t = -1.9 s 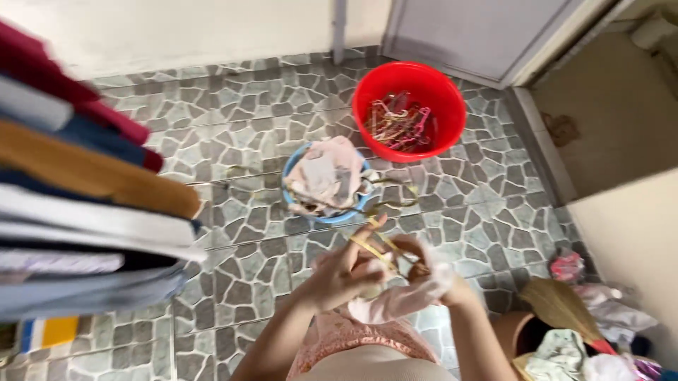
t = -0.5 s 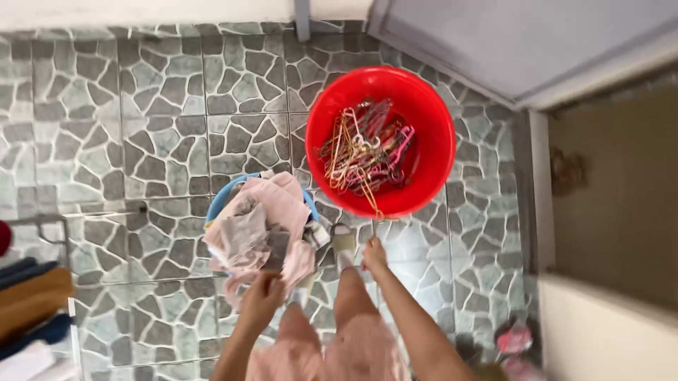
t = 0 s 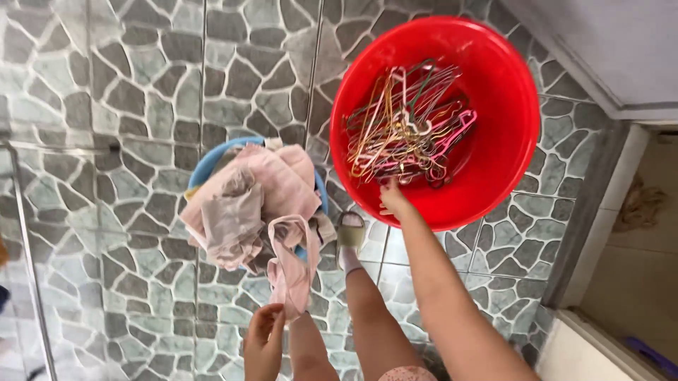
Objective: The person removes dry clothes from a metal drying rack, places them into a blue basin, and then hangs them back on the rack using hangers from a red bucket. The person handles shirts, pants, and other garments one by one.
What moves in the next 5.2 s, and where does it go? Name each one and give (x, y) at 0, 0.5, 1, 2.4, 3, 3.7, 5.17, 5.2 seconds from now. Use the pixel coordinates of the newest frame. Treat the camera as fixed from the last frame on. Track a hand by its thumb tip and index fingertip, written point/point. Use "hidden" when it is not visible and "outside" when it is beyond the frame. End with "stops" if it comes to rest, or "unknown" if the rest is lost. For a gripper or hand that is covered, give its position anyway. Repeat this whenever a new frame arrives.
pale pink garment: (291, 269) (270, 264) (282, 223) stops
left hand: (282, 318)/(280, 309) (248, 317)/(237, 302) outside unknown
right hand: (381, 186)/(393, 175) (387, 261)/(383, 252) (275, 360)/(264, 343) unknown

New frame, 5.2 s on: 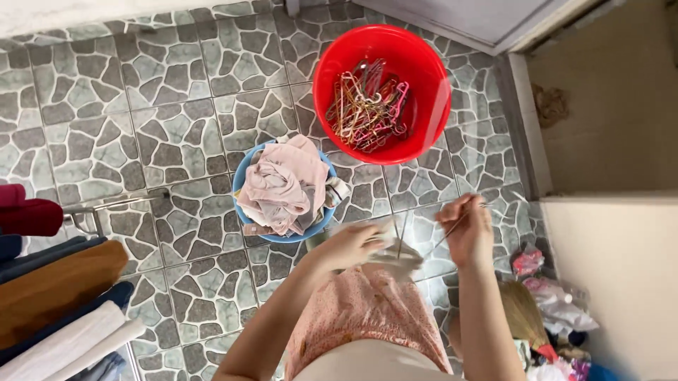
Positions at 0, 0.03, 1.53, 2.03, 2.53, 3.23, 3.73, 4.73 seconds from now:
small light grey garment: (388, 257) (380, 248) (274, 199) (274, 199) hidden hidden hidden hidden
silver wire hanger: (443, 233) (447, 218) (339, 102) hidden hidden hidden hidden hidden
left hand: (377, 249)/(379, 241) (370, 245)/(372, 235) (316, 214)/(313, 213) (275, 282)/(259, 275) outside unknown
right hand: (481, 198)/(463, 201) (487, 187)/(469, 188) (349, 143)/(345, 145) (290, 216)/(282, 220) outside unknown

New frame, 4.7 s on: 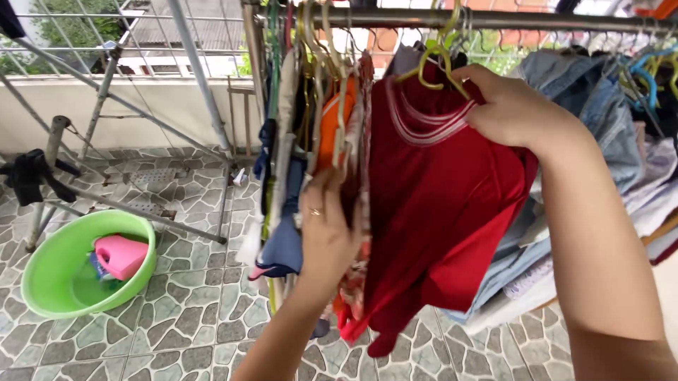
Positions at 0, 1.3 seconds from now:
red shirt with white-striped collar: (434, 196) (478, 189)
red and white patterned garment: (360, 212) (415, 258)
orange garment: (334, 127) (376, 156)
left hand: (358, 200)/(341, 171) (322, 217)/(325, 200)
right hand: (469, 110)/(456, 77) (360, 180)/(364, 170)

